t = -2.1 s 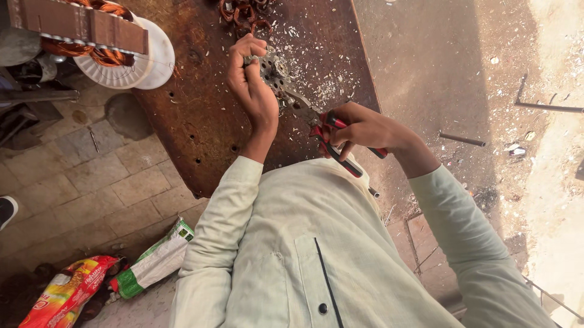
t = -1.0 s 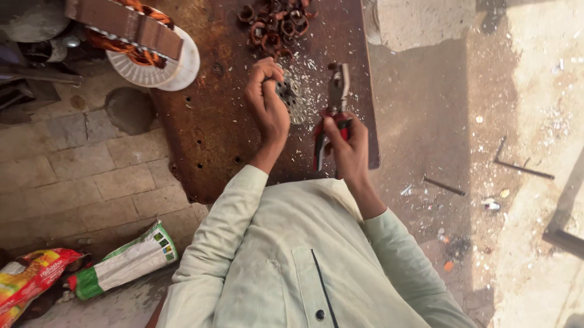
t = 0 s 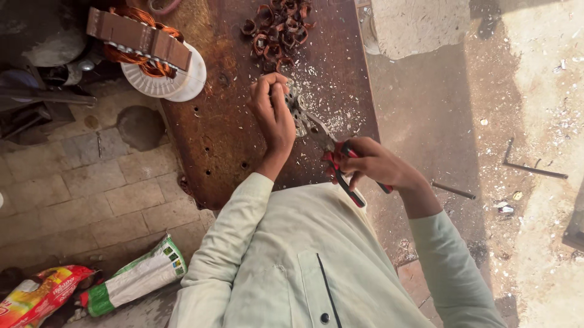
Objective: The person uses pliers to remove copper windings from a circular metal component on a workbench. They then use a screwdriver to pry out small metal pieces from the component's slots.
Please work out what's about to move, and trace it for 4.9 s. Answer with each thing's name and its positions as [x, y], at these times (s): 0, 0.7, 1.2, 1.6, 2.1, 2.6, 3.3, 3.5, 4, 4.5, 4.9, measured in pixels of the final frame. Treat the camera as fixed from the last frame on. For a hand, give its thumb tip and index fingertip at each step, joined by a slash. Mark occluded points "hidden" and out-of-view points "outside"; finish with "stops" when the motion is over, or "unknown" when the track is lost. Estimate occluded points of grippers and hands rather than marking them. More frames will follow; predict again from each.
red and black handled pliers: [338, 155] [315, 157] [319, 151] [345, 125] [302, 91] [316, 154] [323, 158] [317, 163] [315, 165] [313, 168] [331, 119]
round slotted metal stator with shaft: [293, 108] [295, 94] [291, 94] [296, 99] [264, 117] [271, 128] [270, 118] [269, 120] [270, 123] [268, 122] [269, 118]
small copper winding coil: hidden hidden [298, 116] [336, 84] hidden hidden hidden hidden hidden hidden hidden
left hand: [274, 82]/[285, 79] [276, 81]/[290, 78] [263, 73]/[284, 69] [261, 82]/[270, 66] [251, 107]/[257, 115] [276, 113]/[270, 111] [277, 92]/[274, 84] [283, 98]/[279, 95] [281, 95]/[278, 95] [282, 94]/[280, 96] [286, 94]/[274, 87]
right hand: [342, 165]/[332, 155] [315, 151]/[304, 160] [314, 152]/[320, 153] [335, 131]/[338, 124] [293, 100]/[289, 110] [308, 164]/[312, 158] [325, 169]/[316, 158] [321, 170]/[314, 164] [316, 165]/[314, 166] [312, 173]/[313, 176] [320, 133]/[336, 124]

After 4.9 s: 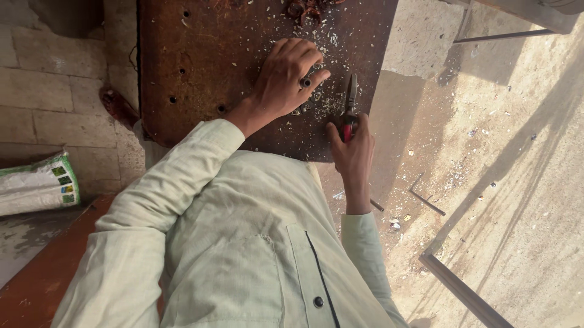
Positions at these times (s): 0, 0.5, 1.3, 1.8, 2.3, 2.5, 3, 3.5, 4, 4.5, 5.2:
red and black handled pliers: [349, 118] [336, 116] stops
left hand: [328, 75]/[317, 60] [267, 89]/[273, 74] [268, 94]/[270, 108] [282, 107]/[288, 114] [281, 108]/[283, 106] [282, 111]/[282, 108] [280, 110]/[284, 101] [281, 110]/[283, 97] [280, 107]/[277, 101] [279, 111]/[273, 92] [269, 91]/[269, 91]
right hand: [331, 126]/[348, 125] [298, 122]/[303, 113] [322, 113]/[324, 106] [298, 120]/[298, 116] [303, 121]/[303, 115] [297, 123]/[297, 118] [302, 112]/[305, 110] [297, 120]/[300, 112] [299, 131]/[303, 116] [282, 120]/[285, 108] [292, 110]/[295, 104]

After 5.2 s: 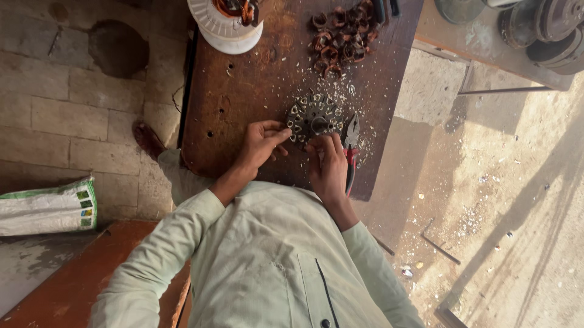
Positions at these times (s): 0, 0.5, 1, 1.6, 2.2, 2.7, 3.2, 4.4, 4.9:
left hand: [290, 123]/[290, 123] [295, 141]/[294, 128] [302, 144]/[301, 141] [302, 146]/[301, 143] [299, 141]/[299, 138] [299, 139]/[300, 137] [300, 142]/[301, 135] [297, 137]/[298, 139] [296, 137]/[297, 137]
right hand: [311, 139]/[314, 134] [303, 151]/[303, 137] [308, 152]/[307, 151] [309, 147]/[315, 143] [317, 150]/[314, 139] [311, 169]/[310, 146] [302, 183]/[305, 146] [306, 152]/[309, 141] [306, 153]/[310, 145]

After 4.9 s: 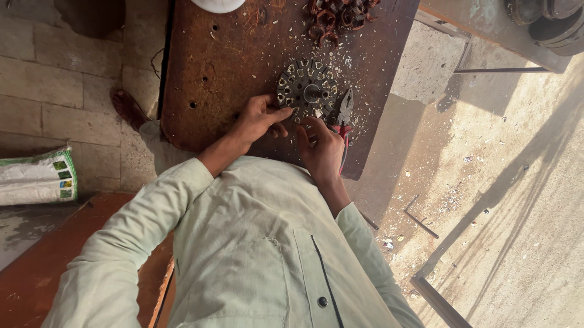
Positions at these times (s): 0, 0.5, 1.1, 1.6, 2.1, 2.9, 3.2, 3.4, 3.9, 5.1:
round slotted metal stator with shaft: [308, 90] [308, 92] [308, 94] [308, 95] [311, 94] [320, 103] [323, 102] [319, 104] [318, 97] [317, 91]
left hand: [289, 110]/[290, 111] [289, 108]/[290, 112] [287, 107]/[289, 111] [289, 109]/[290, 113] [284, 118]/[287, 100] [292, 115]/[286, 96] [284, 113]/[282, 98] [284, 101]/[288, 97] [288, 110]/[292, 97] [289, 103]/[288, 106]
right hand: [299, 128]/[304, 120] [296, 134]/[297, 124] [298, 140]/[294, 121] [298, 140]/[295, 125] [295, 143]/[294, 120] [334, 97]/[334, 94] [338, 98]/[338, 94] [323, 106]/[329, 99] [290, 130]/[296, 108] [292, 151]/[295, 114]

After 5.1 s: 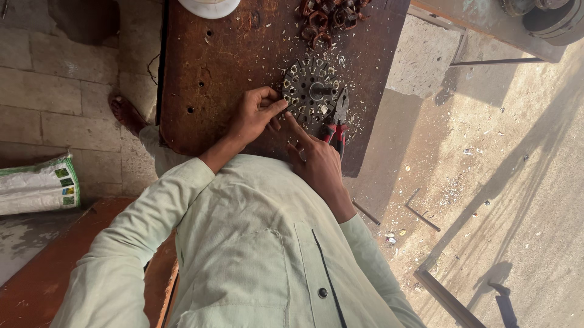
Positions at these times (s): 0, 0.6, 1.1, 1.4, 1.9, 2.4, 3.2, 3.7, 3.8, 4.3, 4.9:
left hand: [285, 102]/[285, 105] [286, 103]/[284, 107] [289, 115]/[285, 99] [290, 116]/[286, 101] [291, 115]/[280, 96] [282, 99]/[288, 94] [297, 122]/[293, 96] [294, 98]/[293, 104] [293, 99]/[292, 105] [293, 103]/[291, 107] [293, 105]/[290, 106]
right hand: [290, 151]/[291, 113] [287, 138]/[295, 114] [320, 103]/[347, 86] [329, 89]/[331, 85] [334, 87]/[337, 84] [344, 103]/[349, 85] [305, 135]/[308, 120] [301, 139]/[309, 119] [303, 131]/[308, 121] [304, 129]/[302, 124] [312, 124]/[313, 119]

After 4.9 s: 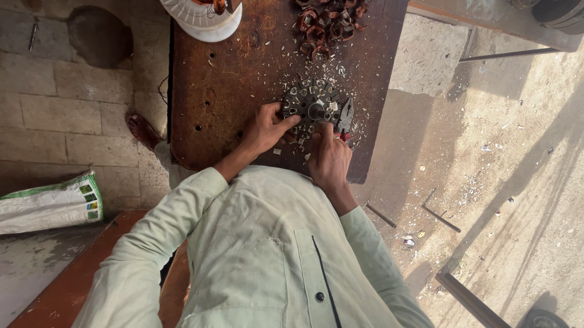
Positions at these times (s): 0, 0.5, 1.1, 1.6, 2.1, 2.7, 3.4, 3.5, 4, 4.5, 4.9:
right hand: [316, 133]/[317, 128] [311, 145]/[315, 136] [287, 180]/[286, 161] [298, 173]/[315, 136] [290, 175]/[311, 133] [306, 145]/[312, 131] [307, 140]/[312, 128] [305, 144]/[302, 131] [320, 142]/[321, 136] [304, 137]/[304, 134] [297, 145]/[297, 148]

